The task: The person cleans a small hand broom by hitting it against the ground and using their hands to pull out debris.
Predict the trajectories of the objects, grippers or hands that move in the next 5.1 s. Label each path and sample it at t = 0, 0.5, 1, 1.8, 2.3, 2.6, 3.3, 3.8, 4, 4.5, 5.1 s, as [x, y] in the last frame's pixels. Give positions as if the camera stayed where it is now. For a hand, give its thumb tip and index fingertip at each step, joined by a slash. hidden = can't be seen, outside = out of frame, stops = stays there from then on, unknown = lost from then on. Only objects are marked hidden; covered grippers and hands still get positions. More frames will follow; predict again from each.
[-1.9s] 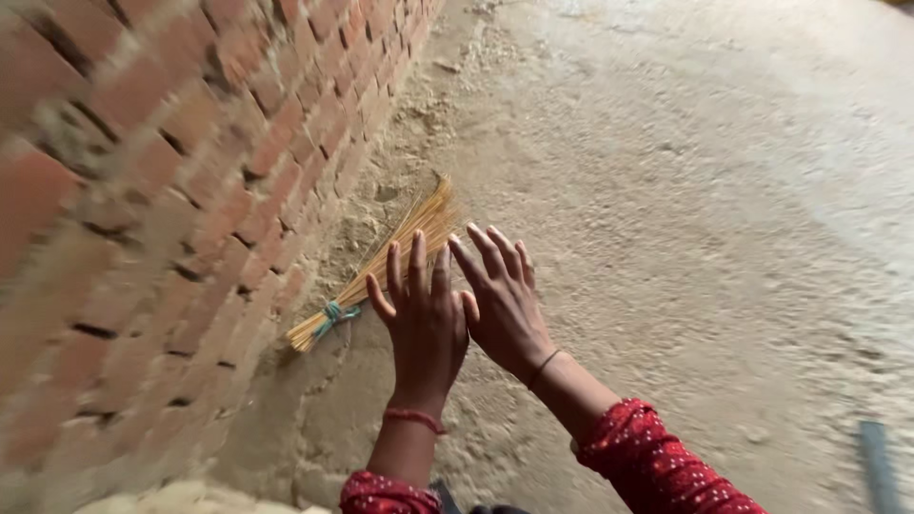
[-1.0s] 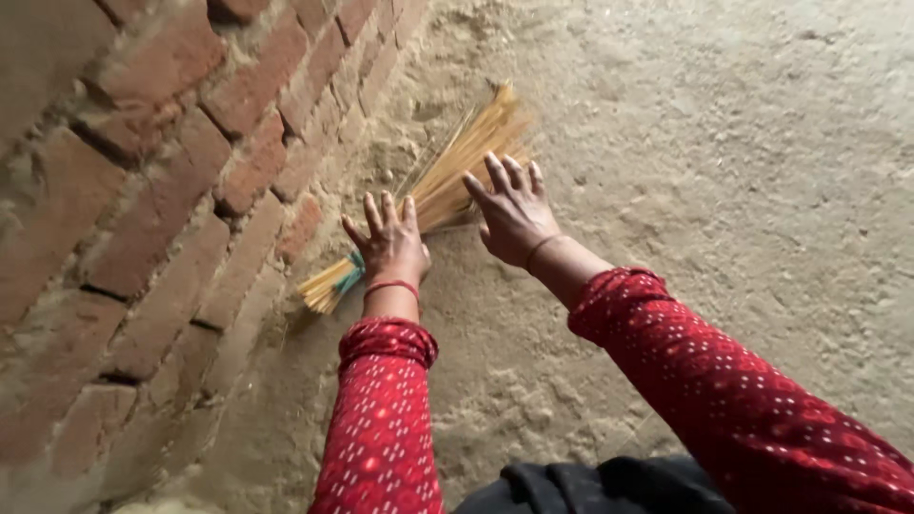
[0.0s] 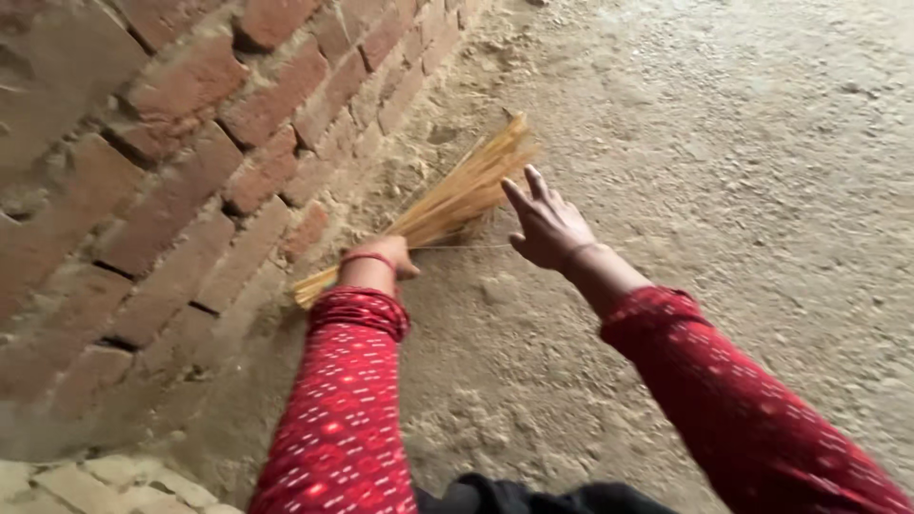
large straw broom with teal cloth tie: [421, 221] [421, 221] [421, 221] [407, 163] [527, 174] [575, 208] [566, 193] [542, 180] [560, 210] [398, 295] [441, 238]
small straw hand broom with brown tie: hidden hidden hidden [449, 168] [449, 168] [449, 168] [485, 164] [476, 206] [440, 325] [361, 361] [361, 361]
left hand: [417, 276]/[397, 256] [443, 255]/[437, 229] [421, 247]/[404, 202] [409, 237]/[401, 228] [475, 212]/[485, 146] [429, 222]/[436, 211] [490, 222]/[453, 189] [436, 237]/[443, 231] [357, 295]/[376, 287] [257, 239]/[243, 219] [365, 265]/[346, 243]
right hand: [513, 242]/[507, 177] [502, 280]/[496, 220] [495, 318]/[504, 263] [466, 309]/[488, 282] [463, 222]/[469, 201] [497, 284]/[502, 275] [520, 269]/[526, 268] [537, 262]/[543, 256] [568, 297]/[569, 290] [465, 331]/[471, 343] [491, 277]/[498, 284]

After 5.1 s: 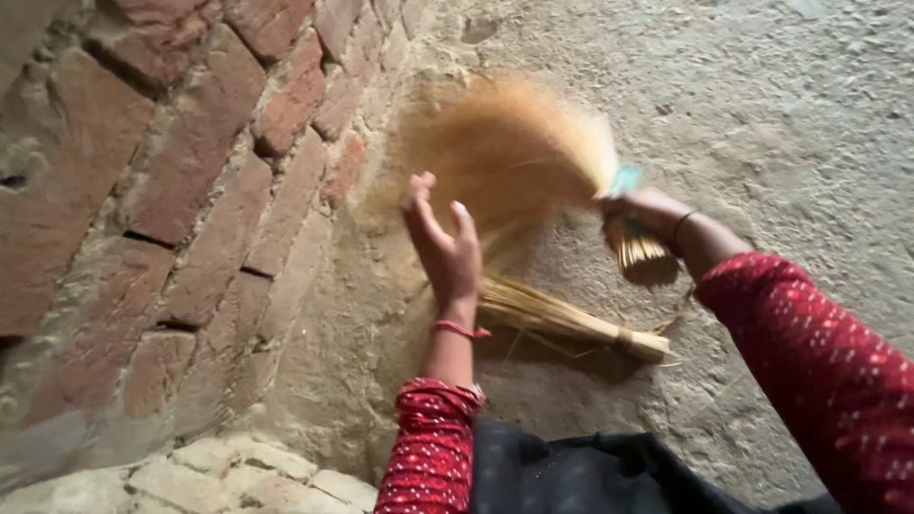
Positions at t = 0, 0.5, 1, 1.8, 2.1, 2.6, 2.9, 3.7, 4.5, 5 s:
large straw broom with teal cloth tie: [550, 161] [587, 161] [452, 324] [517, 191] [483, 315] [570, 120] [343, 265] [343, 265] [387, 245] [483, 213]
small straw hand broom with brown tie: [564, 320] [551, 331] [553, 349] [548, 327] [542, 332] [530, 339] [551, 323] [597, 224] [559, 266] [563, 253]
left hand: [454, 206]/[428, 182] [551, 339]/[533, 295] [535, 347]/[527, 319] [539, 335]/[548, 306] [562, 349]/[573, 318] [547, 356]/[566, 339] [548, 334]/[559, 322] [529, 275]/[533, 242] [357, 331]/[309, 323] [494, 298]/[437, 266]
right hand: [595, 203]/[601, 211] [624, 212]/[636, 215] [538, 318]/[552, 321] [552, 219]/[549, 235] [572, 324]/[576, 337] [545, 169]/[553, 169] [473, 295]/[466, 245] [615, 265]/[613, 275] [601, 298]/[611, 259] [547, 290]/[539, 264]

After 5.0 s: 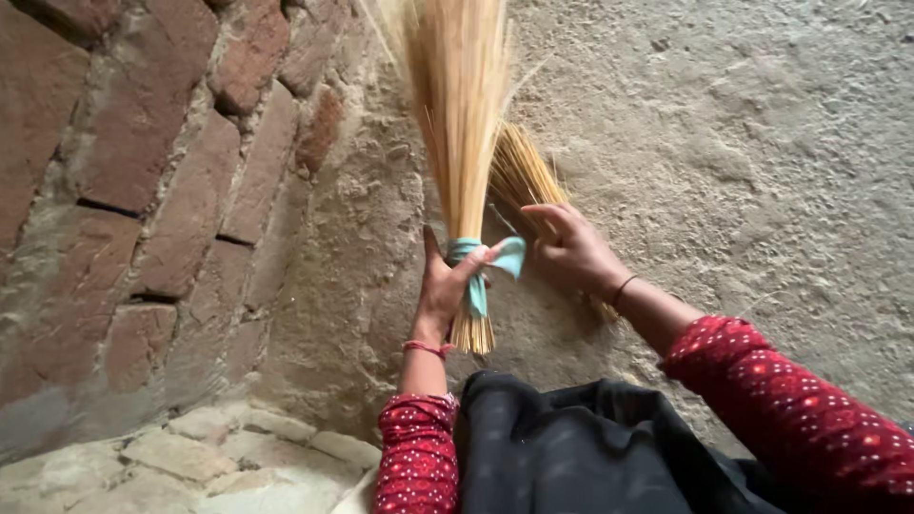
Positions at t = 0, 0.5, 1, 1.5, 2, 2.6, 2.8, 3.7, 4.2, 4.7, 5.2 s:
large straw broom with teal cloth tie: [460, 157] [527, 146] [497, 150] [394, 142] [347, 184] [361, 172] stops
small straw hand broom with brown tie: [540, 193] [540, 193] [540, 193] [540, 193] [552, 168] [534, 204] [558, 129] [831, 255] outside outside outside
left hand: [480, 250]/[420, 220] [502, 253]/[433, 194] [505, 248]/[415, 201] [430, 236]/[401, 233] [357, 281]/[317, 276] [404, 220]/[366, 195] [413, 217]/[376, 190] [593, 244]/[603, 214] [602, 304]/[602, 296] [636, 340]/[643, 339] [684, 298]/[679, 290]
right hand: [534, 239]/[526, 213] [486, 242]/[485, 238] [562, 163]/[562, 170] [709, 95]/[722, 110] [577, 248]/[589, 216] [601, 244]/[596, 217] [584, 186]/[582, 176] [827, 304]/[808, 273] outside outside/[905, 401] outside

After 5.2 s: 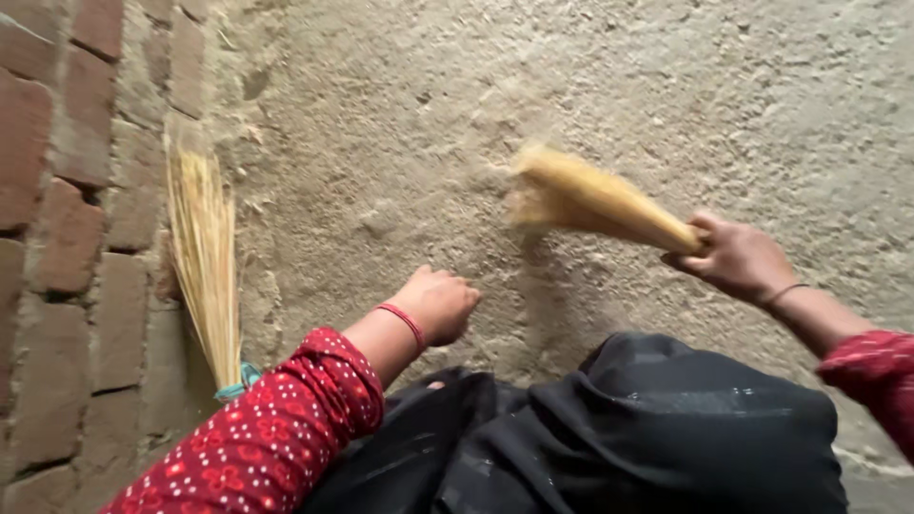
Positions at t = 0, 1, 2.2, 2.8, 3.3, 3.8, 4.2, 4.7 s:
small straw hand broom with brown tie: [614, 207] [730, 187] [775, 242] [672, 462] [761, 465] [802, 363] outside outside
left hand: [455, 320]/[458, 312] [571, 239]/[568, 240] [641, 291]/[620, 276] [631, 368]/[638, 369] [723, 435]/[714, 444] [731, 343]/[746, 324] [804, 280]/[817, 263] [790, 298]/[784, 293]
right hand: [661, 259]/[676, 237] [751, 288]/[792, 277] [786, 309]/[808, 334] [857, 277]/[832, 271] [876, 248]/[857, 241] [876, 271]/[864, 265] [814, 317]/[785, 305] outside

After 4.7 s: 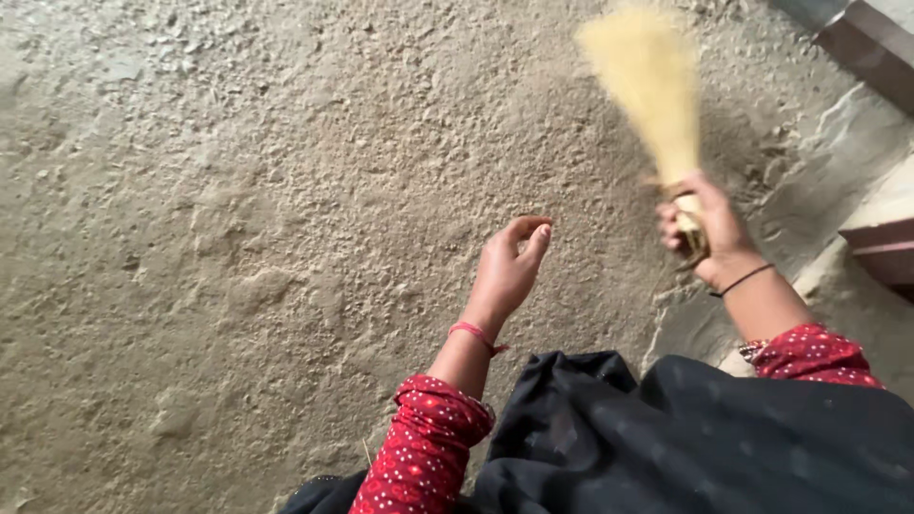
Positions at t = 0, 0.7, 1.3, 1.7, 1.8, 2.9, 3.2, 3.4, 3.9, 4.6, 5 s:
small straw hand broom with brown tie: [664, 121] [723, 57] [469, 180] [356, 240] [366, 342] [308, 338] [390, 206] [503, 132] [356, 241] [751, 86] outside
left hand: [543, 225]/[541, 220] [476, 228]/[481, 220] [352, 252]/[327, 231] [252, 341]/[239, 315] [257, 359]/[244, 334] [189, 365]/[182, 352] [159, 389]/[159, 379] [147, 396]/[146, 383] [216, 354]/[204, 348] [344, 212]/[339, 205] [313, 176]/[313, 171]
right hand: [694, 187]/[669, 201] [742, 114]/[719, 139] [523, 244]/[518, 250] [446, 286]/[455, 269] [451, 316]/[452, 293] [388, 355]/[410, 363] [457, 230]/[455, 239] [488, 167]/[476, 189] [423, 243]/[439, 258] [706, 100]/[696, 117] [664, 38]/[649, 56]

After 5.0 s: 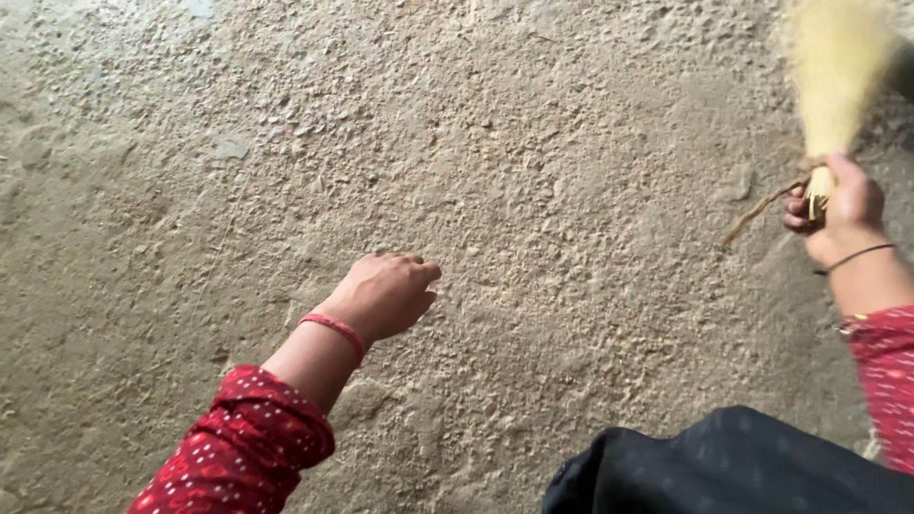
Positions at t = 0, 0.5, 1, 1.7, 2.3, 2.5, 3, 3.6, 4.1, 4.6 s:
small straw hand broom with brown tie: [831, 100] [776, 154] [587, 191] [292, 217] [284, 296] outside outside outside [166, 300] [251, 302]
left hand: [430, 295]/[426, 285] [374, 319]/[366, 310] [316, 347]/[318, 330] [155, 356]/[153, 294] [185, 368]/[196, 342] [180, 389]/[190, 373] [87, 463]/[99, 429] [78, 421]/[78, 400] [143, 462]/[151, 449] [197, 416]/[204, 409]
right hand: [820, 167]/[796, 181] [717, 200]/[709, 203] [587, 245]/[583, 261] [360, 259]/[380, 235] [365, 340]/[383, 325] [403, 459]/[406, 441] outside outside/[300, 496] [235, 296]/[237, 276] [335, 294]/[334, 268]

